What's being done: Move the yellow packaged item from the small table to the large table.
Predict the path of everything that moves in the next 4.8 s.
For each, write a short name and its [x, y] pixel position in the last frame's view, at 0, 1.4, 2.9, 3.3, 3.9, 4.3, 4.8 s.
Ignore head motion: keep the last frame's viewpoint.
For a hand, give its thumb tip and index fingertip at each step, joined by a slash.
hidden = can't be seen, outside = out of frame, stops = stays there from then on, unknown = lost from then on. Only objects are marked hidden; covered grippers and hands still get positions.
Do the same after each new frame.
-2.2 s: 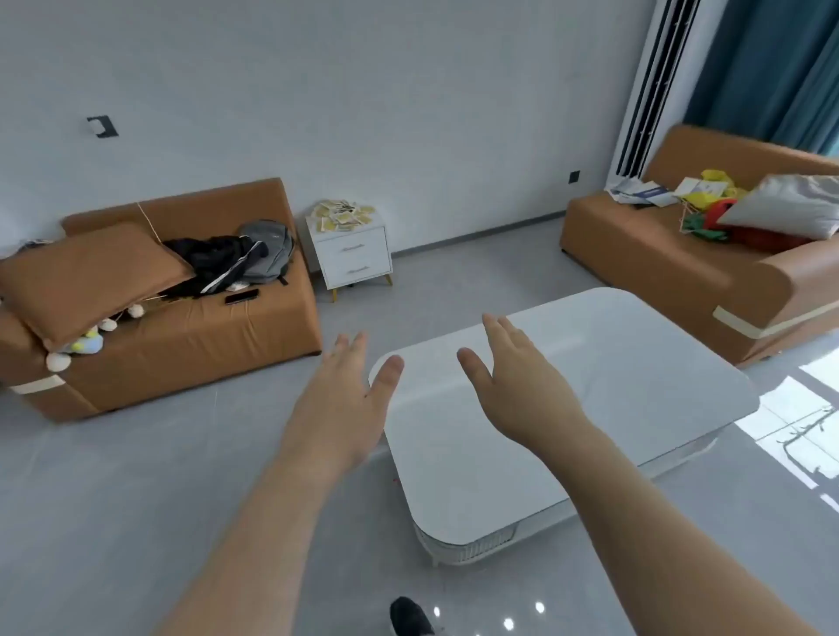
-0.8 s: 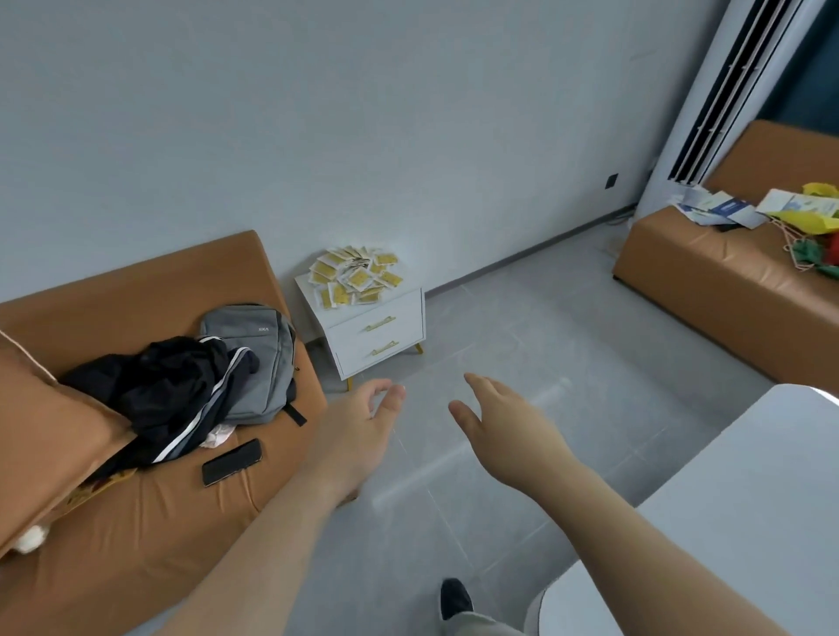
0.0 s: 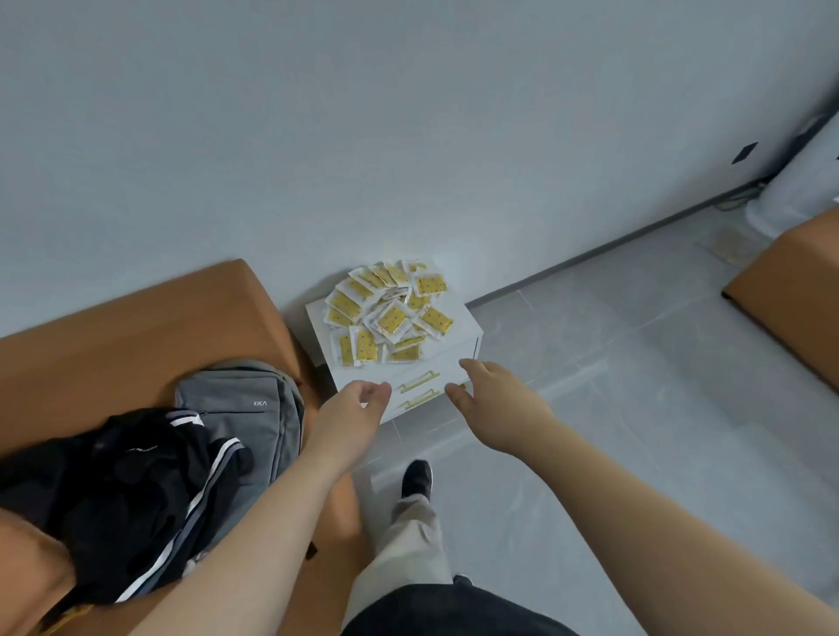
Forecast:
bunch of yellow packets: [378, 333] [375, 330] [365, 325] [359, 312] [347, 288] [349, 226] [405, 92]
bunch of yellow packets: [430, 324] [421, 315] [413, 315] [415, 312] [422, 284] [438, 224] [512, 92]
left hand: [385, 381]/[381, 387] [378, 330]/[331, 350] [364, 328]/[356, 330] unknown
right hand: [450, 381]/[464, 365] [415, 323]/[441, 321] [411, 326]/[415, 327] [417, 325]/[420, 321] [426, 297]/[430, 296] [441, 235]/[447, 236] [513, 103]/[522, 105]

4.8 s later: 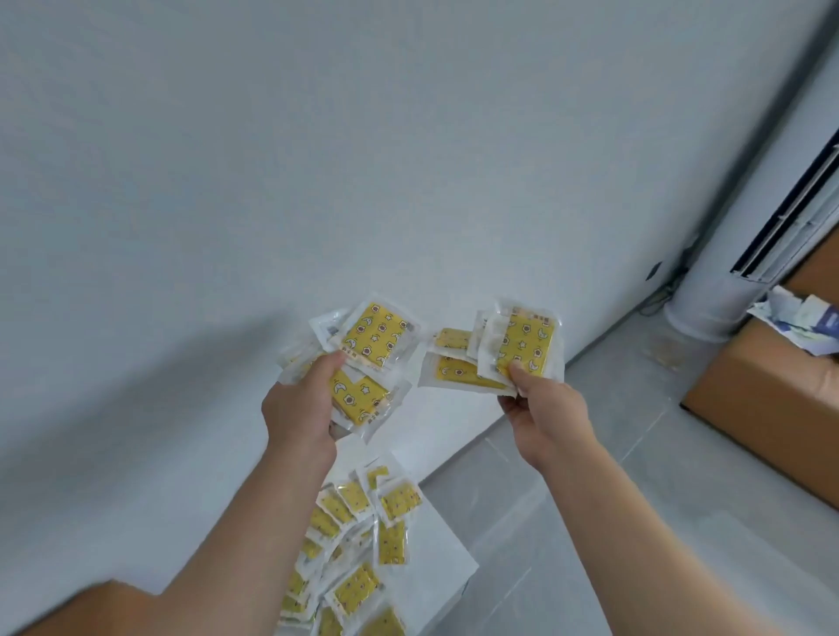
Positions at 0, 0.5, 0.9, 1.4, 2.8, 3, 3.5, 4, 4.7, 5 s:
bunch of yellow packets: [355, 363] [599, 306] outside outside outside outside outside outside outside outside
bunch of yellow packets: [499, 349] [722, 353] outside outside outside outside outside outside outside outside
left hand: [349, 351]/[332, 358] [563, 292]/[536, 289] outside outside outside outside outside outside outside outside
right hand: [506, 368]/[515, 364] [755, 376]/[772, 374] outside outside unknown

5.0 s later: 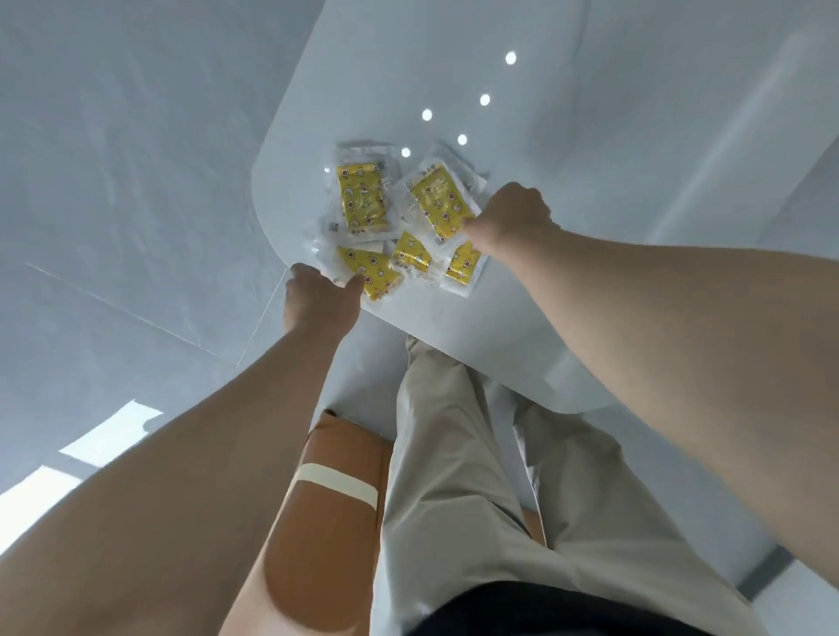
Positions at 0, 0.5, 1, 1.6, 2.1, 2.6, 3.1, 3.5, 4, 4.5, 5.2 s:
left hand: [359, 273]/[317, 274] [717, 316]/[698, 309] outside outside outside outside outside outside outside outside outside
right hand: [468, 221]/[490, 216] outside/[817, 346] outside outside outside outside outside outside outside outside outside

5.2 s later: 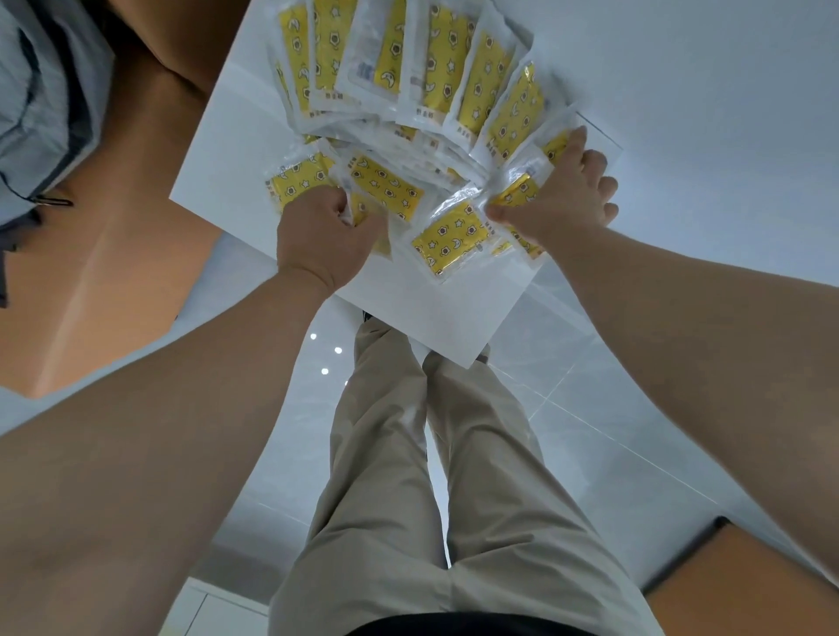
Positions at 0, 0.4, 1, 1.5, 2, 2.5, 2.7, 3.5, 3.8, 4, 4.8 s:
bunch of yellow packets: [351, 194] [371, 211] [382, 210] [377, 221] [361, 214] outside hidden outside outside outside outside
bunch of yellow packets: [509, 207] [497, 236] [457, 257] [442, 278] [501, 291] outside outside outside outside outside outside
left hand: [373, 215]/[343, 235] [386, 215]/[367, 216] [399, 210]/[310, 173] [398, 213]/[370, 212] [389, 204]/[360, 192] unknown
right hand: [486, 208]/[583, 134] [481, 211]/[554, 208] [441, 239]/[515, 229] [432, 264]/[450, 268] [496, 286]/[509, 269] outside outside outside outside outside outside

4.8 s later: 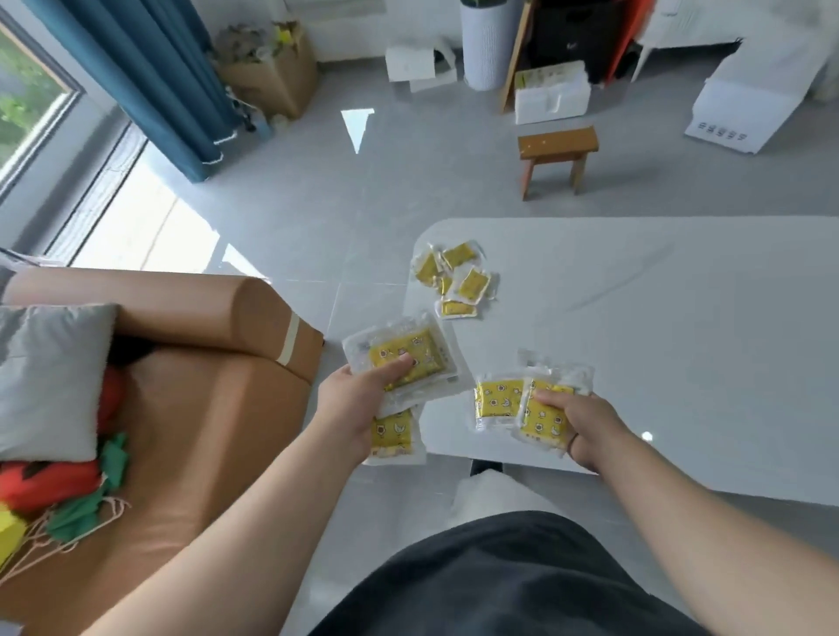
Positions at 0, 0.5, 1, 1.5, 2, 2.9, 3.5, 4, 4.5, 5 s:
bunch of yellow packets: [404, 372] [449, 211] [508, 238] [512, 263] [510, 264] [510, 264] hidden hidden hidden hidden
bunch of yellow packets: [531, 404] [529, 260] [508, 251] [502, 271] [502, 267] [497, 256] hidden hidden hidden hidden
left hand: [419, 359]/[402, 361] [460, 210]/[440, 217] [513, 243]/[501, 240] [514, 266]/[501, 249] [490, 262]/[492, 240] [533, 376]/[538, 373] outside outside outside unknown
right hand: [530, 400]/[538, 390] [527, 280]/[538, 277] [502, 289]/[520, 292] [496, 296]/[517, 301] [499, 288]/[537, 297] [517, 463]/[495, 455] outside outside outside unknown

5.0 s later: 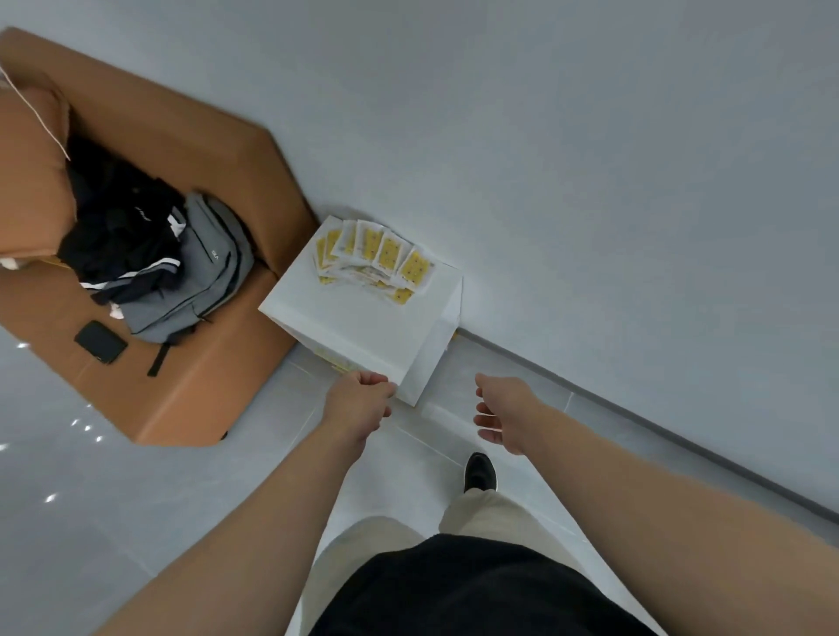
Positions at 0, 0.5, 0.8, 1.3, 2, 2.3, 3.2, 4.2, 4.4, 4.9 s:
bunch of yellow packets: [363, 241] [363, 241] [363, 241] [363, 241] [362, 239] [366, 237] [346, 232] [360, 177] [421, 182] [601, 291]
bunch of yellow packets: [405, 262] [405, 262] [405, 262] [404, 261] [404, 259] [413, 266] [415, 281] [463, 240] [523, 270] [657, 468]
left hand: [392, 383]/[386, 381] [367, 293]/[360, 304] [367, 255]/[334, 260] [369, 248]/[341, 251] [368, 246]/[359, 253] [368, 242]/[357, 250] [345, 240]/[335, 243] [346, 187]/[352, 179] [405, 190]/[413, 182] [572, 280]/[598, 276]
right hand: [478, 380]/[475, 395] [431, 304]/[433, 316] [405, 283]/[406, 298] [401, 273]/[398, 275] [399, 268]/[402, 272] [404, 274]/[407, 276] [409, 295]/[416, 290] [467, 259]/[477, 250] [525, 295]/[537, 286] [627, 499]/[657, 496]

